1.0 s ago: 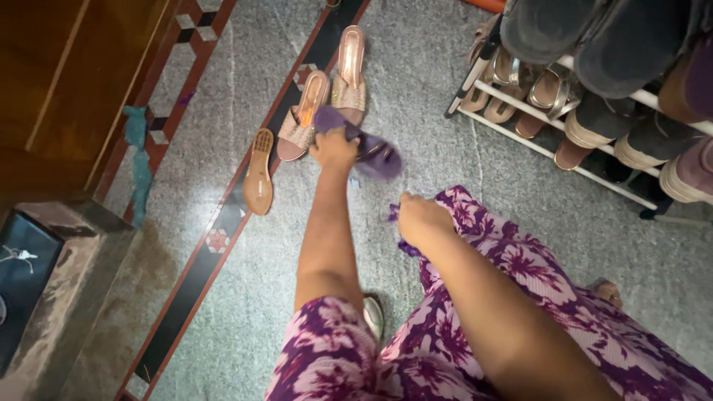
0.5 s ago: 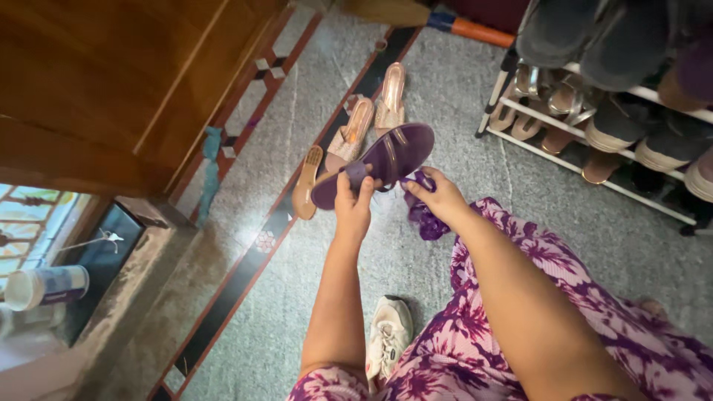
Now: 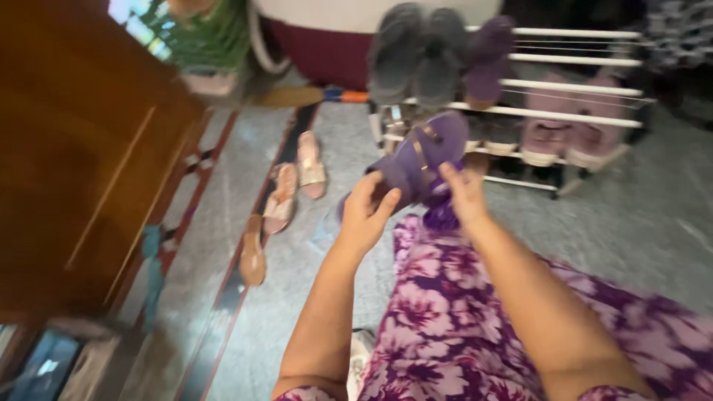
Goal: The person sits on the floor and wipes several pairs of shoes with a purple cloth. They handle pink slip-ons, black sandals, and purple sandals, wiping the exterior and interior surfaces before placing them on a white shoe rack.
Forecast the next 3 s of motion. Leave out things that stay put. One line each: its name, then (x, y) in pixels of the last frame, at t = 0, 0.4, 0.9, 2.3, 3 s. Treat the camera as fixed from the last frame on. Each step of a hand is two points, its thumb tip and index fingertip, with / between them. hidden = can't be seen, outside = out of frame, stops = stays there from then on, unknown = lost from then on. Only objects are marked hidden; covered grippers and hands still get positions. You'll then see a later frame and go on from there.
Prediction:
purple sandal with gold straps: (410, 165) (555, 184) (529, 163) (518, 155) (507, 141)
purple cloth: (441, 205) (595, 218) (612, 178) (561, 193) (560, 190)
left hand: (396, 192)/(385, 175) (507, 153)/(524, 166) (519, 143)/(537, 151) (511, 138)/(520, 139) (492, 129)/(517, 130)
right hand: (444, 167)/(437, 179) (614, 167)/(601, 176) (648, 154)/(663, 152) (572, 159)/(565, 150) (568, 172)/(575, 163)

